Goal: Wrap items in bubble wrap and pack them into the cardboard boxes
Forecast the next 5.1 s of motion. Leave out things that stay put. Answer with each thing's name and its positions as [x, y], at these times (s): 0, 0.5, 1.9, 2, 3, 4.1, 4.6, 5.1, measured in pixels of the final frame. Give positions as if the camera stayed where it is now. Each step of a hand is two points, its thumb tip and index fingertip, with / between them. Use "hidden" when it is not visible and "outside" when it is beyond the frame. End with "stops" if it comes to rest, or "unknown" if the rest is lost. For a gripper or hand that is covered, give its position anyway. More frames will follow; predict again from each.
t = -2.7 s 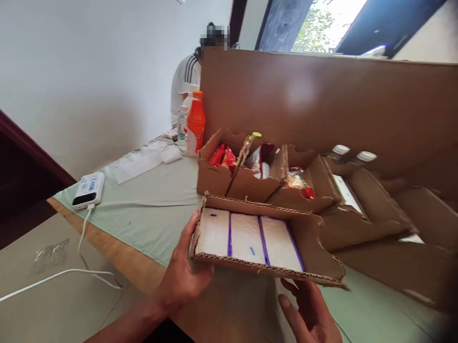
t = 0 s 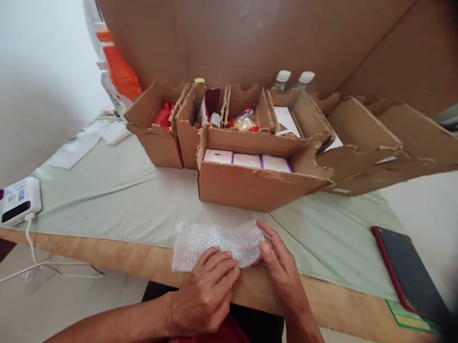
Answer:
long bubble wrap sheet: [217, 245] [248, 238] [240, 236] [246, 241] [235, 239] [245, 238] [231, 241] [239, 244]
left hand: [225, 290]/[244, 271] [219, 260]/[236, 251] [216, 249]/[223, 237] [209, 242]/[220, 241] [212, 254]/[223, 235] [194, 239]/[203, 247] [195, 231]/[191, 230] [200, 239]/[206, 215]
right hand: [256, 240]/[253, 223] [282, 240]/[283, 229] [279, 253]/[267, 252] [291, 257]/[279, 253] [238, 250]/[232, 232] [290, 264]/[282, 266] [264, 238]/[266, 233] [275, 255]/[276, 231]

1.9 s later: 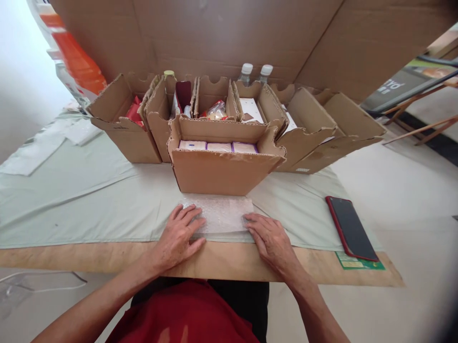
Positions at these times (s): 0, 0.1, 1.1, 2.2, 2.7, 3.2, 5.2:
long bubble wrap sheet: [217, 215] [220, 217] [214, 219] [219, 215] [211, 223] [217, 223] [229, 142]
left hand: [200, 234]/[206, 222] [192, 227]/[202, 225] [197, 239]/[206, 220] [176, 226]/[185, 231] [179, 221]/[175, 220] [183, 226]/[188, 203] unknown
right hand: [254, 227]/[244, 229] [262, 228]/[253, 226] [219, 231]/[213, 216] [261, 233]/[254, 236] [241, 217]/[244, 213] [251, 230]/[251, 209] [274, 133]/[272, 141]

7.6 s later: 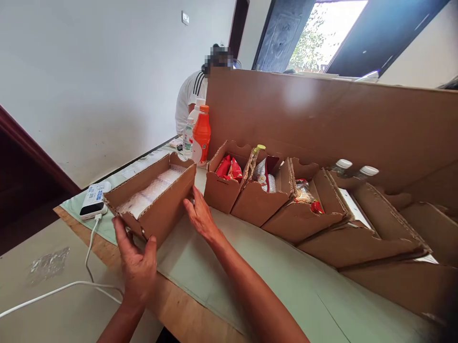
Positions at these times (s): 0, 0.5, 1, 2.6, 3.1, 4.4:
cardboard box of white and purple packs: [154, 200] [197, 166] stops
left hand: [155, 232]/[118, 215] [194, 199]/[182, 179] [199, 207]/[204, 205] [350, 311]/[343, 301] [337, 307]/[341, 309] [376, 313]/[354, 283]
right hand: [185, 201]/[190, 185] [197, 221]/[190, 208] [197, 220]/[188, 212] outside outside outside

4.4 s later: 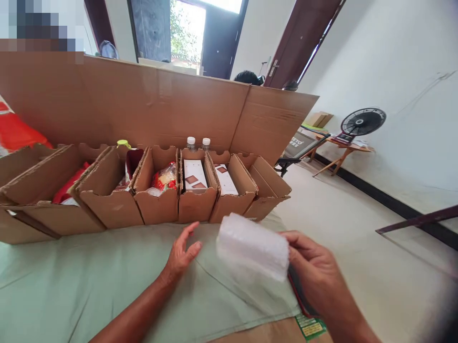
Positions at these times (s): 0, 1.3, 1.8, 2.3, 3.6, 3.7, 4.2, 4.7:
wide bubble wrap piece: [253, 248] [163, 270] [160, 275] [142, 298] [159, 288] [159, 288] [159, 288] [167, 281]
small bubble wrap piece: hidden hidden [212, 197] [144, 271] [135, 287] [135, 287] [135, 287] [165, 292]
small bubble wrap piece: hidden hidden hidden hidden [185, 190] [186, 190] [138, 280] [151, 281]
left hand: [198, 240]/[199, 223] [149, 267]/[162, 243] [143, 273]/[162, 253] [132, 276]/[155, 251] [164, 269]/[170, 255] [161, 265]/[167, 254] [119, 248]/[128, 240] [142, 295]/[153, 284]

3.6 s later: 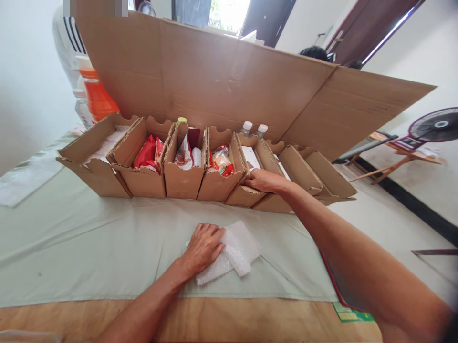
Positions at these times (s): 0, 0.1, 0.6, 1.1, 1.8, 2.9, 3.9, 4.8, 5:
wide bubble wrap piece: [220, 257] [220, 257] [220, 257] [227, 253] [246, 252] stops
small bubble wrap piece: [247, 178] [250, 179] [209, 247] [215, 250] [219, 245] hidden hidden hidden hidden
small bubble wrap piece: hidden hidden hidden hidden [222, 165] [231, 252] [214, 241] stops
curled bubble wrap piece: [197, 156] [197, 156] [197, 156] [197, 156] [197, 156] [197, 156] [195, 147] [234, 252] [234, 252]
left hand: [222, 243]/[227, 233] [221, 240]/[225, 231] [199, 220]/[202, 214] [210, 259]/[218, 253] [215, 259]/[223, 255] [226, 279]/[234, 261] [221, 274]/[230, 249] [218, 266]/[223, 236] [220, 266]/[222, 234]
right hand: [243, 179]/[243, 188] [253, 175]/[254, 185] [228, 277]/[215, 268] [244, 240]/[242, 228] [229, 167]/[226, 166] [248, 276]/[236, 265] [202, 135]/[201, 131] [265, 245]/[250, 231] [260, 220]/[247, 211]

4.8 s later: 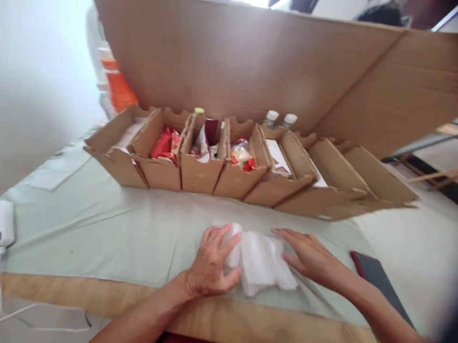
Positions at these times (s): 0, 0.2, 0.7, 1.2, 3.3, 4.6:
long bubble wrap sheet: [130, 134] [130, 134] [130, 134] [130, 134] [110, 105] [267, 255]
wide bubble wrap piece: [276, 265] [276, 265] [276, 265] [276, 265] hidden [246, 274]
curled bubble wrap piece: [256, 259] [256, 259] [256, 259] [256, 259] hidden [237, 247]
small bubble wrap piece: hidden hidden [158, 154] [161, 159] [207, 227] [225, 243]
left hand: [233, 266]/[241, 236] [236, 267]/[240, 234] [241, 259]/[236, 232] [228, 248]/[231, 231] unknown
right hand: [287, 250]/[270, 232] [285, 223]/[269, 211] [169, 147]/[164, 155] [165, 152]/[164, 159] [129, 107]/[131, 111] [271, 259]/[278, 243]

